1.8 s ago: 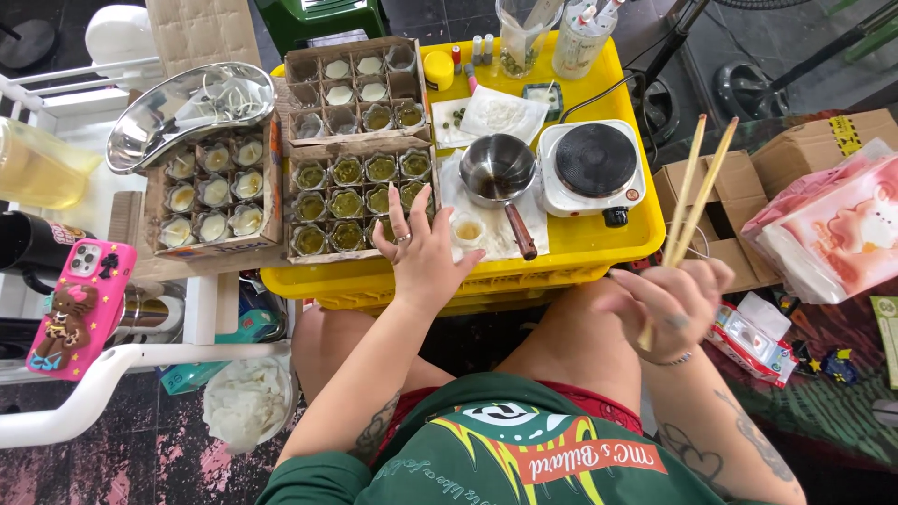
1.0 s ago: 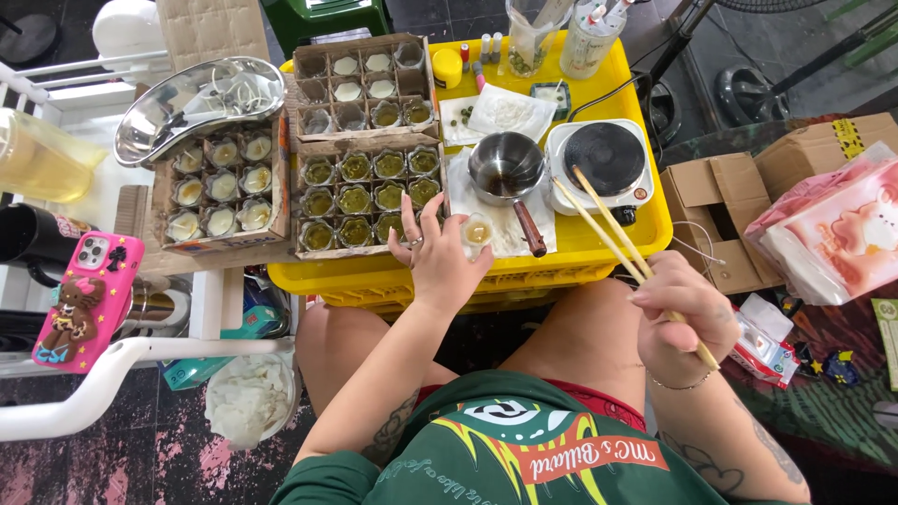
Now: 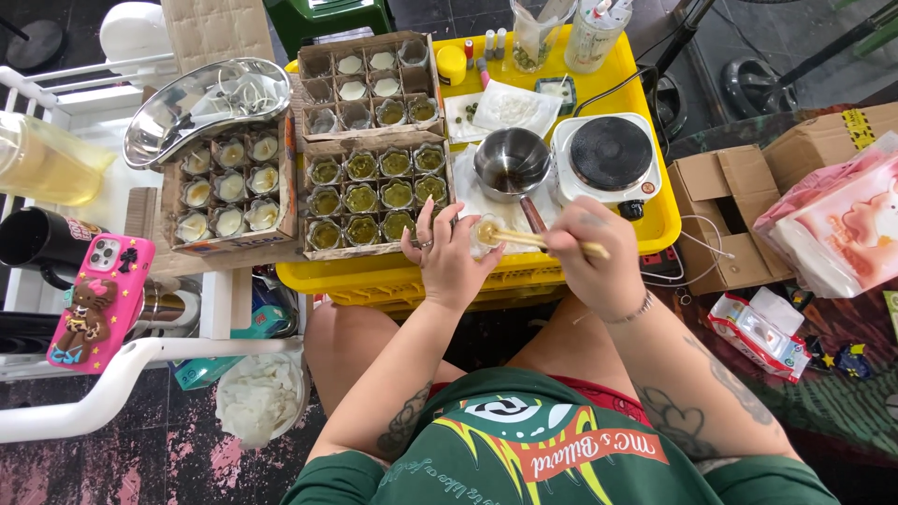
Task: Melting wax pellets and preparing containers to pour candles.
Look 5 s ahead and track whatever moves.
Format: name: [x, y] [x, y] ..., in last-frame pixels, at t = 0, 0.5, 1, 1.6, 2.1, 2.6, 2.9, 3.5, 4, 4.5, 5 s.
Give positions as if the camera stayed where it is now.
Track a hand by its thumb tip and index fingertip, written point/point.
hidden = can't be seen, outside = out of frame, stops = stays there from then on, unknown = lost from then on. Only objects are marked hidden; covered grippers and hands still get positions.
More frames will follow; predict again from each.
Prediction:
pair of wooden chopsticks: [547, 243] [523, 238] [529, 229] [529, 230] [536, 220] [528, 236] [527, 238] [533, 236] [525, 241] [525, 247] [531, 246]
right hand: [548, 232]/[550, 238] [514, 229]/[528, 230] [514, 222]/[530, 228] [516, 220]/[532, 226] [519, 209]/[536, 220] [514, 231]/[527, 231] [510, 232]/[530, 236] [518, 226]/[541, 238] [505, 229]/[524, 237] [506, 237]/[523, 242] [512, 240]/[534, 247]

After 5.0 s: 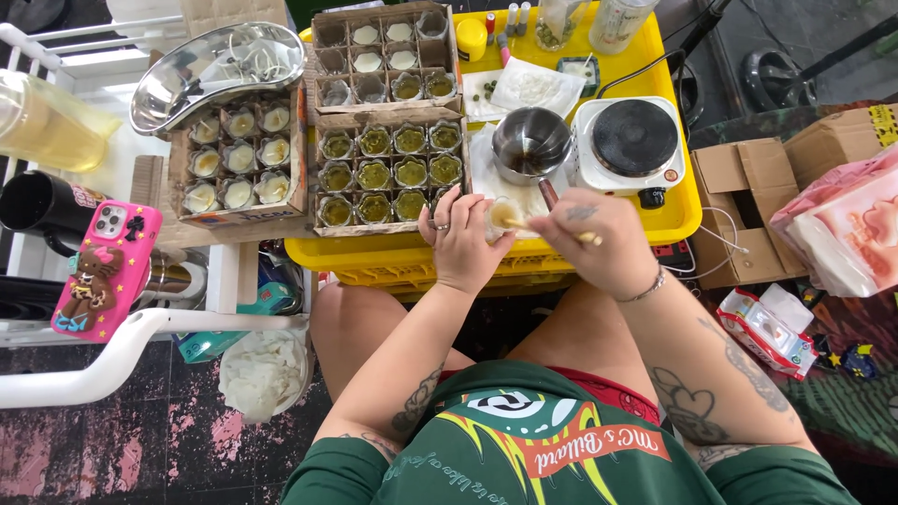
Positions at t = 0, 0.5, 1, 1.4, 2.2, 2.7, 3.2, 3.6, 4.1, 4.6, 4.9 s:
right hand: [530, 225]/[552, 233] [538, 218]/[558, 226] [529, 228]/[549, 235] [549, 221]/[569, 234] [550, 229]/[563, 237] [552, 219]/[567, 233] [555, 213]/[572, 227] [554, 219]/[570, 233] [542, 209]/[559, 228] stops

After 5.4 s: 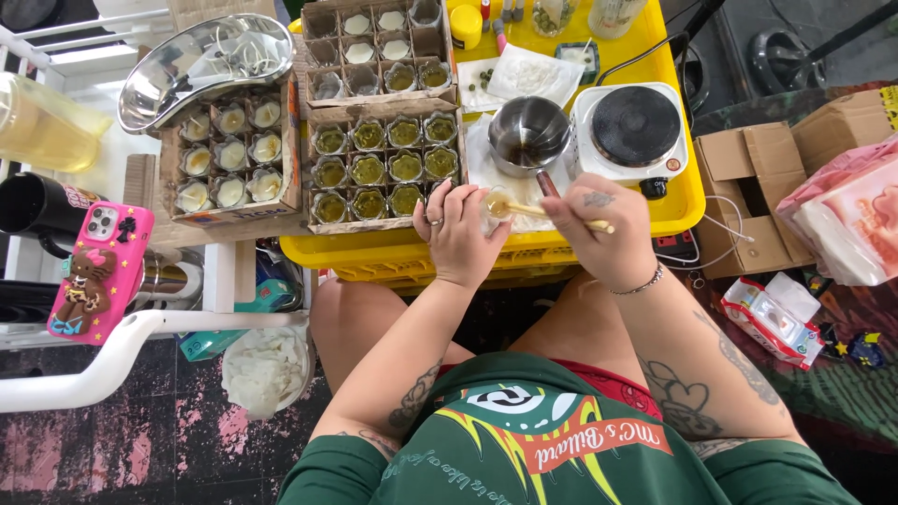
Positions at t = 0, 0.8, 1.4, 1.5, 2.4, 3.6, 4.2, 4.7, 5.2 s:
pair of wooden chopsticks: [553, 215] [566, 207] [568, 200] [568, 199] [564, 205] [553, 219] stops
right hand: [544, 202]/[563, 216] [576, 168]/[574, 199] [590, 154]/[585, 192] [590, 153]/[587, 191] [579, 162]/[576, 197] [548, 192]/[560, 221] [540, 192]/[554, 216] stops

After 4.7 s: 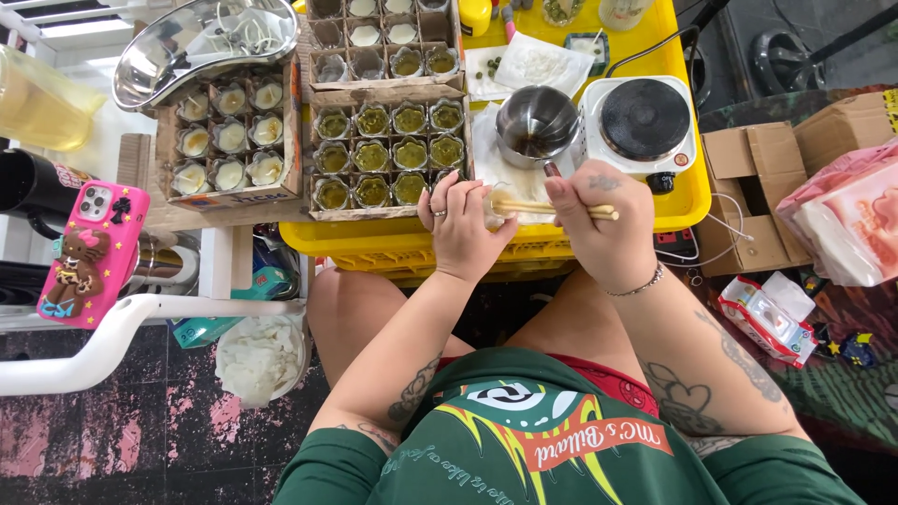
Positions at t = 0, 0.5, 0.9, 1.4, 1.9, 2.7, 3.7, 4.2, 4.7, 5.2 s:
pair of wooden chopsticks: [554, 209] [555, 207] [557, 214] [561, 212] [565, 218] [560, 217] [565, 202] [558, 215] [572, 196] [568, 200]
right hand: [548, 183]/[567, 210] [552, 179]/[562, 206] [553, 186]/[565, 210] [546, 193]/[563, 208] [560, 223]/[568, 222] [554, 202]/[564, 213] [560, 187]/[567, 199] [545, 195]/[562, 206] [569, 170]/[572, 190] [558, 178]/[565, 196]

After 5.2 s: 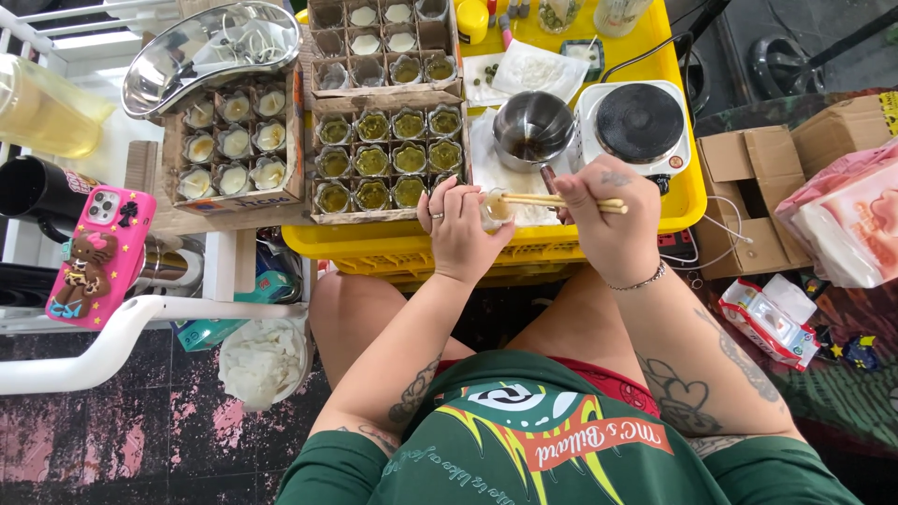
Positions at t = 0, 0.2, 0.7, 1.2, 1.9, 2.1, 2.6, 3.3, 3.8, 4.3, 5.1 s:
pair of wooden chopsticks: [563, 202] [556, 211] [563, 207] [579, 205] [579, 214] [575, 206] [561, 214] [558, 223] [563, 215] [559, 226] [555, 216]
right hand: [553, 181]/[561, 199] [547, 184]/[559, 202] [561, 177]/[564, 200] [615, 163]/[599, 193] [628, 177]/[605, 202] [616, 170]/[599, 196] [580, 186]/[568, 215] [559, 201]/[560, 218] [571, 188]/[567, 213] [555, 210]/[560, 227] [557, 199]/[559, 214]

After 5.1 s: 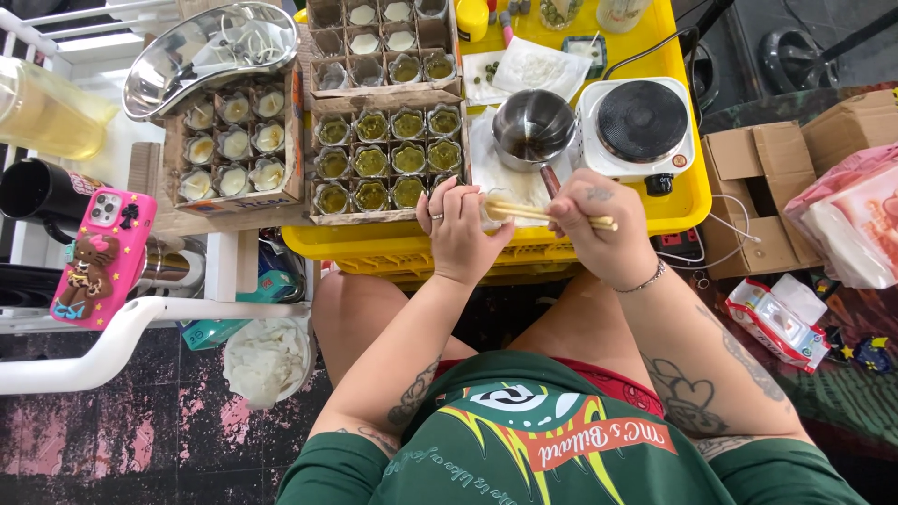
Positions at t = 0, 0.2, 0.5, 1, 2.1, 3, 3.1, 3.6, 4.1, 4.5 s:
pair of wooden chopsticks: [551, 216] [562, 209] [560, 211] [548, 211] [567, 206] [619, 125] [618, 130] [613, 165] [610, 171] [605, 175]
small glass candle cup with wax residue: [495, 206] [496, 206] [497, 206] [495, 207] [497, 208] [515, 123] [515, 124] hidden hidden hidden
left hand: [508, 219]/[480, 195] [509, 220]/[481, 196] [509, 219]/[481, 196] [508, 218]/[481, 195] [509, 218]/[481, 198] [516, 144]/[508, 101] [516, 142]/[520, 101] [521, 108]/[521, 101] [532, 101]/[526, 100] [532, 105]/[530, 100]
right hand: [552, 199]/[556, 214] [561, 190]/[562, 209] [556, 195]/[563, 213] [547, 195]/[553, 207] [577, 183]/[577, 205] [691, 82]/[658, 122] [690, 94]/[654, 128] [667, 159]/[636, 175] [656, 179]/[626, 190] [646, 181]/[616, 192]

